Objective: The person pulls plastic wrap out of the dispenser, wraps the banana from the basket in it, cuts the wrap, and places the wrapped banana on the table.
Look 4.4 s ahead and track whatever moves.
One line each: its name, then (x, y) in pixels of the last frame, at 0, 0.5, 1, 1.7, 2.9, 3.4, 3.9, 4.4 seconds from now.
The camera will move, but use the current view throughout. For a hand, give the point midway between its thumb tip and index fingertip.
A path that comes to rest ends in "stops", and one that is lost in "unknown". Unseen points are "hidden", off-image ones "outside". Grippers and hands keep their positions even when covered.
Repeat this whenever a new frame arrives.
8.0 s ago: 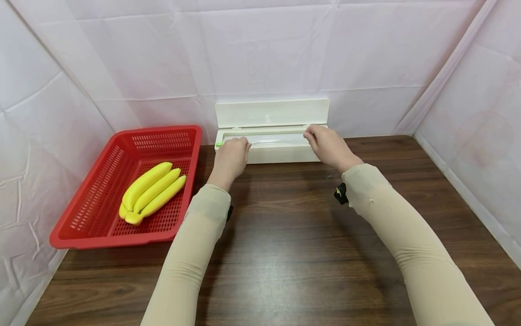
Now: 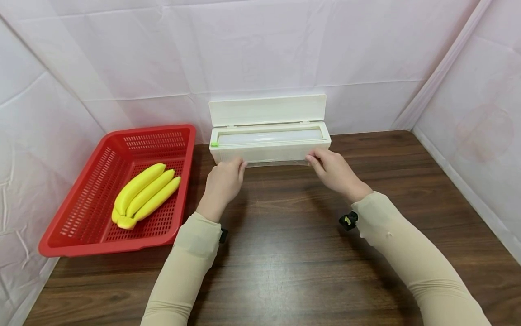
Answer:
clear plastic wrap: (273, 154) (273, 156) (273, 158) (273, 161) (273, 164) (273, 166) stops
left hand: (247, 166) (247, 171) (248, 173) (246, 180) (247, 185) (248, 187) stops
right hand: (308, 161) (307, 166) (306, 169) (306, 175) (307, 178) (307, 180) (306, 183) (305, 186)

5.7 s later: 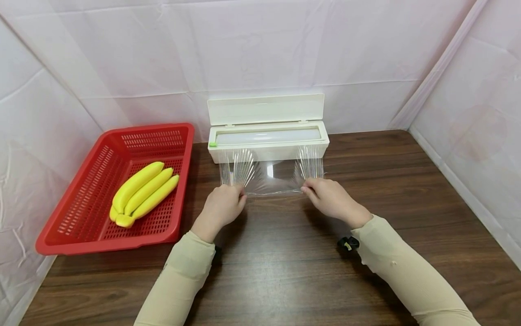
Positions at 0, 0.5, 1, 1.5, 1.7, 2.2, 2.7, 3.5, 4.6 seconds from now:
clear plastic wrap: (272, 170) (272, 171) (272, 172) (272, 174) (272, 174) (272, 175) (272, 177) (272, 179) (272, 181)
left hand: (246, 196) (246, 198) (246, 200) (246, 202) (246, 204) (246, 206) (246, 208) (245, 211) (245, 214)
right hand: (304, 191) (305, 192) (305, 194) (305, 196) (306, 197) (308, 200) (307, 202) (308, 206) (307, 210)

